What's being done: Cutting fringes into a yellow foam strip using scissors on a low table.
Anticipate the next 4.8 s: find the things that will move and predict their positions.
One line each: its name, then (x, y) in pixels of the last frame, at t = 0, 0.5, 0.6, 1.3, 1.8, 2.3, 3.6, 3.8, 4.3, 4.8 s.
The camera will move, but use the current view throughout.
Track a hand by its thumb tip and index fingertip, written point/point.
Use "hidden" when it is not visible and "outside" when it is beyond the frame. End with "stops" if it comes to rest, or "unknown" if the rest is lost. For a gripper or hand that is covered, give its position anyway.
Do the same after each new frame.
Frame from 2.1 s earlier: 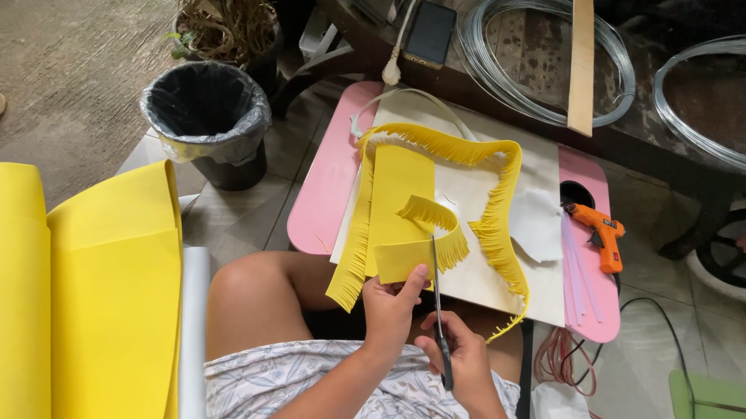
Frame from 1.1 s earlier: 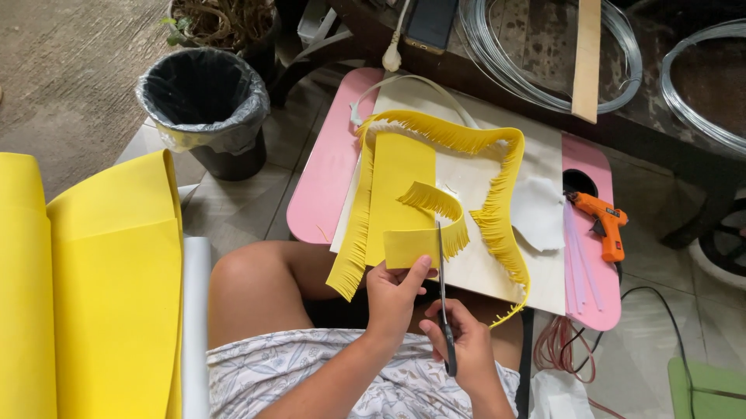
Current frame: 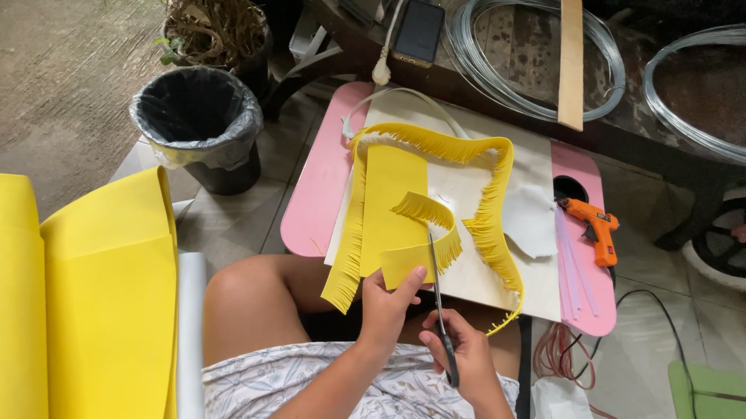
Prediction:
short yellow foam strip: (448, 244) (455, 256) (459, 258) (460, 259) (455, 246) (454, 246) (454, 245) (453, 244) (455, 250) (467, 264)
left hand: (421, 273)/(421, 269) (428, 281)/(426, 280) (430, 284)/(430, 288) (431, 287)/(431, 292) (422, 269)/(421, 272) (424, 270)/(421, 276) (423, 272)/(422, 275) (424, 273)/(423, 272) (418, 268)/(421, 275) (427, 285)/(431, 292)
right hand: (422, 337)/(426, 325) (428, 334)/(430, 322) (431, 331)/(435, 312) (430, 327)/(430, 314) (428, 340)/(421, 317) (422, 334)/(426, 320) (421, 338)/(428, 320) (422, 336)/(428, 324) (427, 337)/(430, 323) (434, 327)/(435, 302)

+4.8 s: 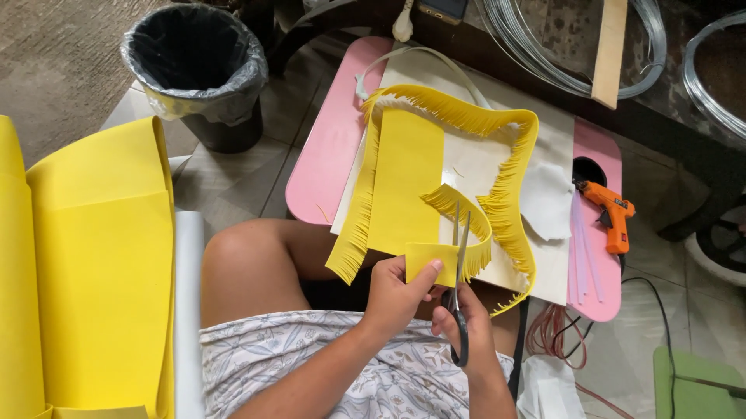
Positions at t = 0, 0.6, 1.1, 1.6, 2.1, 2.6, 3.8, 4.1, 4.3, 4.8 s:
black-handled scissors: (457, 284) (457, 282) (444, 293) (444, 285) (443, 293) (443, 288) (442, 289) (440, 300) (436, 294) (437, 290)
short yellow foam strip: (479, 249) (478, 247) (470, 224) (468, 228) (466, 223) stops
left hand: (436, 268)/(438, 275) (438, 267)/(440, 269) (424, 247)/(423, 256) (426, 248)/(425, 254) (423, 245)/(425, 250) (427, 248)/(427, 253) (422, 250)/(422, 253) (417, 247)/(419, 254) (416, 247)/(410, 273) (415, 247)/(417, 258)
right hand: (437, 310)/(438, 284) (437, 305)/(436, 286) (429, 320)/(424, 297) (424, 315)/(429, 302) (428, 320)/(427, 302) (424, 315)/(427, 302) (423, 320)/(428, 305) (425, 327)/(423, 304) (420, 318)/(422, 299) (417, 319)/(424, 309)

